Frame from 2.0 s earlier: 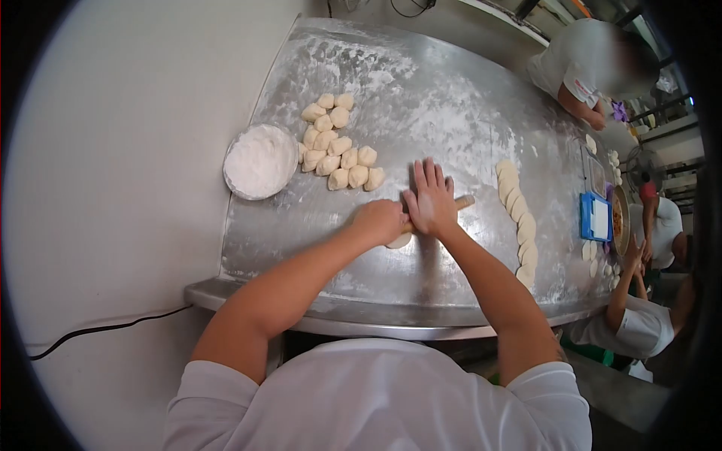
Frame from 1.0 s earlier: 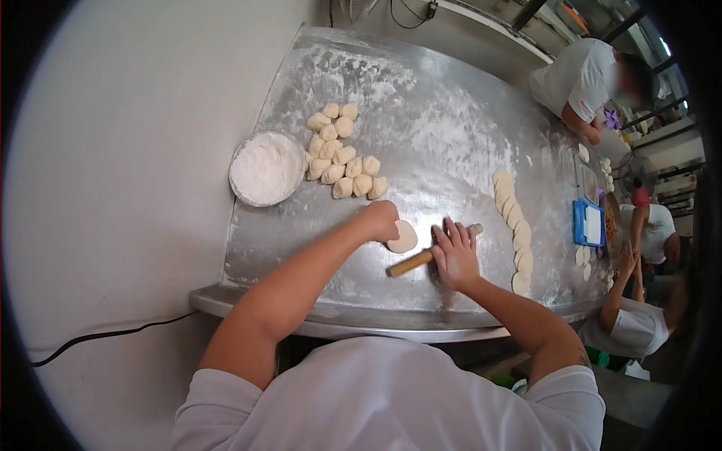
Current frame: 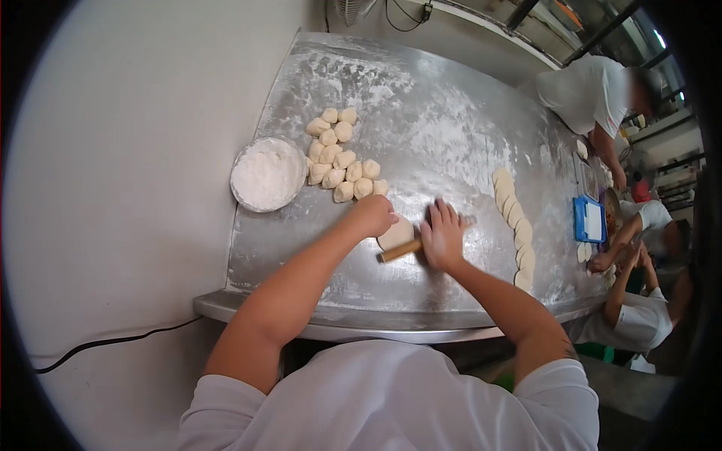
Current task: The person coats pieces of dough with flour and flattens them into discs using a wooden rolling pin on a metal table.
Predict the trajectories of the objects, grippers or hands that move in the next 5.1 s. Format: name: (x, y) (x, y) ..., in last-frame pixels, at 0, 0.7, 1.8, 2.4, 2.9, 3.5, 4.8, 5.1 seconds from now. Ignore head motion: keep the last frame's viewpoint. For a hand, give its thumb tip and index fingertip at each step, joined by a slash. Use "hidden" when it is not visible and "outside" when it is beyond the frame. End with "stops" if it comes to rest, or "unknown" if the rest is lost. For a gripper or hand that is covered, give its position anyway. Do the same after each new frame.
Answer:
wooden rolling pin: (426, 240) (433, 255) (418, 224) (409, 278) (416, 284) (425, 273) stops
flat dough disc: (395, 233) (399, 231) (385, 232) (383, 235) (560, 180) (569, 169) stops
piece of dough: (380, 187) (380, 187) (380, 187) (380, 187) (380, 187) (389, 180) (276, 181) (384, 205)
left hand: (397, 220)/(388, 218) (404, 226)/(397, 220) (397, 223)/(383, 220) (408, 243)/(403, 232) (499, 188)/(495, 177) (387, 190)/(393, 174) (277, 189)/(273, 171) (382, 221)/(388, 198)
right hand: (423, 225)/(432, 206) (435, 255)/(442, 231) (406, 186)/(425, 167) (424, 289)/(420, 282) (425, 292)/(418, 283) (429, 283)/(427, 269) (425, 278)/(428, 269) (423, 281)/(426, 270)

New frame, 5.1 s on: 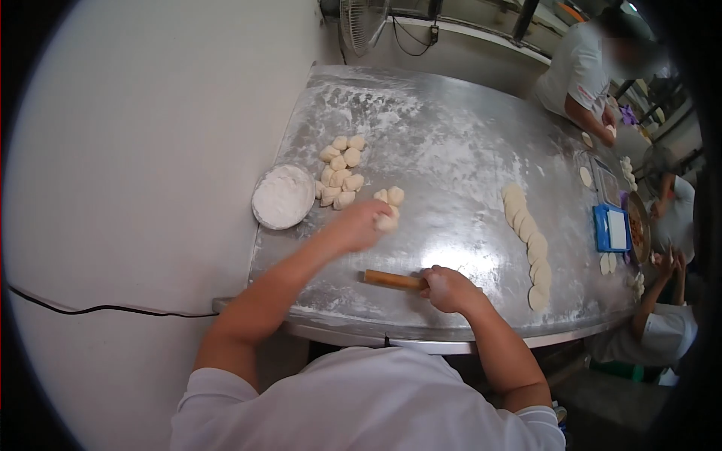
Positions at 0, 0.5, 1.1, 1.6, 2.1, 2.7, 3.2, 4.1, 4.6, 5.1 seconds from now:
wooden rolling pin: (422, 284) (429, 283) (441, 270) (435, 234) (436, 232) (437, 234) (436, 244) (440, 258) (430, 236) (426, 308)
piece of dough: (385, 222) (397, 238) (410, 254) (409, 250) (408, 252) (411, 249) (411, 250) (414, 247) (406, 240) (425, 273)
left hand: (381, 236)/(387, 215) (431, 231)/(418, 230) (417, 257)/(409, 246) (413, 235)/(402, 236) (411, 233)/(399, 237) (410, 237)/(397, 241) (406, 244)/(396, 242) (406, 230)/(400, 230) (403, 234)/(392, 232) (439, 266)/(442, 254)
right hand: (424, 294)/(428, 284) (428, 292)/(433, 282) (438, 279)/(438, 257) (418, 207)/(429, 185) (420, 200)/(435, 179) (419, 202)/(437, 181) (424, 216)/(437, 196) (437, 248)/(446, 228) (412, 209)/(429, 190) (428, 317)/(426, 306)

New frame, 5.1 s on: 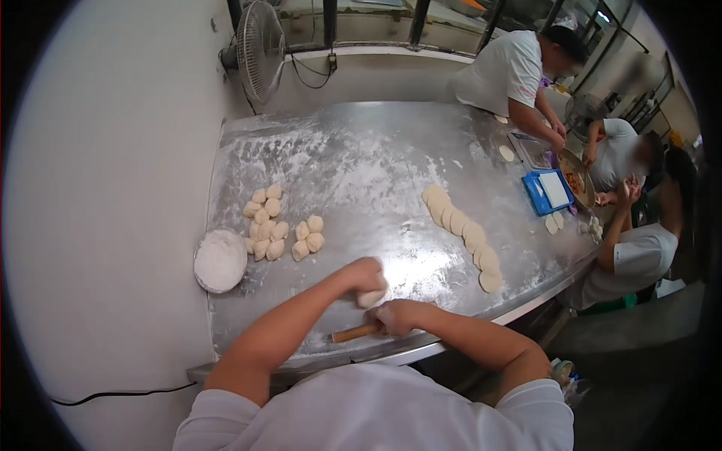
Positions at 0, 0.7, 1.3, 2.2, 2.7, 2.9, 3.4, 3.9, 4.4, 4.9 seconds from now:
wooden rolling pin: (380, 326) (397, 280) (386, 259) (366, 277) (357, 286) (358, 289) (380, 254) (383, 250) (387, 245) (387, 243)
piece of dough: (371, 294) (516, 165) stops
piece of dough: (315, 223) (315, 223) (342, 254) (340, 256) (340, 256) (340, 256) (340, 256) (340, 256) (340, 256) (236, 226)
piece of dough: (315, 241) (306, 246) (310, 262) (316, 285) (294, 242) stops
piece of dough: (302, 231) (302, 231) (302, 251) (302, 279) (310, 286) (313, 282) (322, 284) (304, 297) stops
piece of dough: (300, 250) (300, 250) hidden hidden (296, 285) (285, 288) (271, 285) stops
left hand: (380, 284)/(379, 272) (320, 276)/(319, 266) (338, 262)/(338, 242) (303, 300)/(303, 273) (299, 296)/(298, 278) (285, 299)/(282, 283) (318, 299)/(307, 286) (306, 305)/(305, 288) (319, 253)/(330, 240) (244, 232)/(239, 222)
right hand: (384, 333)/(380, 324) (398, 288)/(396, 276) (383, 269)/(388, 264) (358, 285)/(364, 277) (350, 294)/(354, 285) (351, 297)/(354, 288) (377, 261)/(381, 251) (382, 258)/(385, 249) (385, 252)/(389, 245) (386, 250)/(389, 243)

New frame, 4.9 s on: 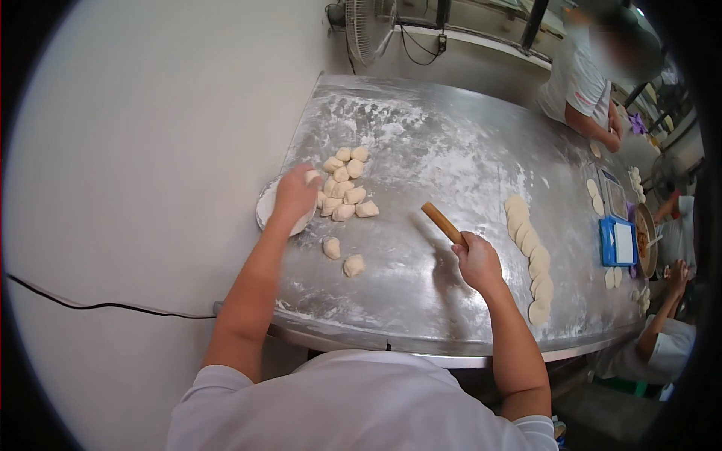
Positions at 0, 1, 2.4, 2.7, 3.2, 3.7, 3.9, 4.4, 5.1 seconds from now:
wooden rolling pin: (460, 240) (472, 237) (426, 239) (438, 272) (439, 275) (432, 257) (436, 275) stops
piece of dough: (312, 177) (401, 262) (401, 258) (410, 261) (411, 254) (406, 254) (406, 259) (401, 256) (394, 256)
left hand: (319, 184)/(316, 174) (423, 245)/(410, 241) (406, 238)/(398, 243) (408, 252)/(403, 253) (406, 247)/(400, 246) (400, 238)/(393, 238) (397, 253)/(391, 250) (396, 244)/(389, 243) (388, 249)/(377, 244)
right hand: (457, 247)/(461, 241) (467, 240)/(472, 237) (414, 208)/(426, 188) (435, 266)/(437, 246) (440, 275)/(442, 256) (425, 243)/(433, 223) (435, 273)/(439, 253) (430, 269)/(437, 247) (424, 280)/(439, 253)

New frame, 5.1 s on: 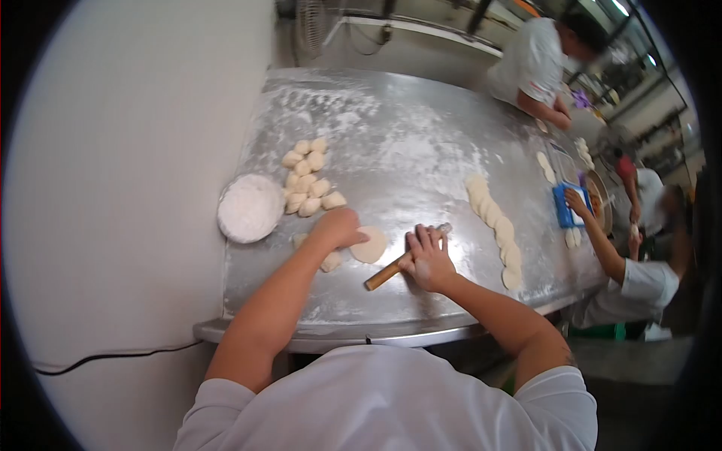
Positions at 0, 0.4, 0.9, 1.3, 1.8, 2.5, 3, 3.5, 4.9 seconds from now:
wooden rolling pin: (408, 258) (408, 288) (420, 305) (416, 310) (425, 290) (429, 269) (426, 269) (427, 269) (398, 229)
piece of dough: (367, 245) (369, 243) (400, 275) (427, 268) (520, 283) stops
piece of dough: (331, 262) (331, 262) (331, 262) (331, 262) (342, 255) (358, 247) (260, 203) (369, 242) (375, 246)
left hand: (362, 238)/(350, 235) (383, 236)/(381, 237) (420, 275)/(416, 270) (453, 265)/(449, 258) (454, 241)/(449, 234) (357, 259)/(364, 238) (263, 210)/(255, 199) (368, 249)/(369, 228) (377, 237)/(369, 239)
right hand: (402, 263)/(412, 235) (419, 295)/(414, 287) (429, 310)/(423, 308) (419, 315)/(416, 314) (431, 298)/(426, 292) (432, 277)/(435, 270) (431, 277)/(431, 268) (432, 279)/(435, 271) (373, 203)/(383, 178)

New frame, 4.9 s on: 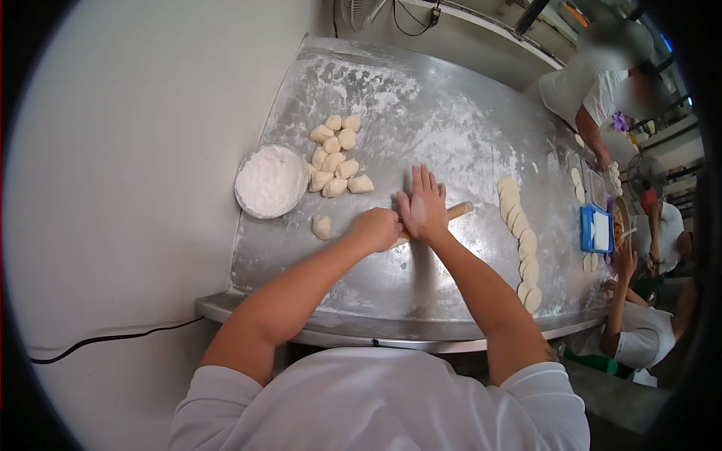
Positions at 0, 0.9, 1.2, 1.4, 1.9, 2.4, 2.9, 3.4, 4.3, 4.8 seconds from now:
wooden rolling pin: (424, 225) (433, 252) (423, 233) (422, 226) (416, 238) (419, 253) (427, 266) (413, 310) (440, 284) (444, 279)
piece of dough: (397, 239) (400, 234) (397, 239) (393, 233) (385, 248) (385, 244) (380, 233) (379, 255) (582, 210) (582, 210)
piece of dough: (322, 227) (322, 227) (322, 227) (322, 227) (322, 227) (322, 227) (322, 227) (322, 227) (353, 239) (369, 246)
left hand: (401, 230)/(392, 230) (399, 226)/(389, 228) (392, 231)/(379, 230) (393, 221)/(381, 220) (387, 235)/(370, 233) (387, 240)/(375, 236) (393, 230)/(386, 232) (400, 260)/(394, 255) (334, 258)/(333, 227) (367, 268)/(369, 232)
right hand: (403, 194)/(417, 169) (430, 249)/(439, 226) (411, 212)/(423, 188) (411, 199)/(425, 178) (398, 211)/(414, 188) (407, 242)/(418, 217) (426, 273)/(426, 255) (421, 317)/(413, 310) (440, 296)/(435, 288) (444, 291)/(445, 283)

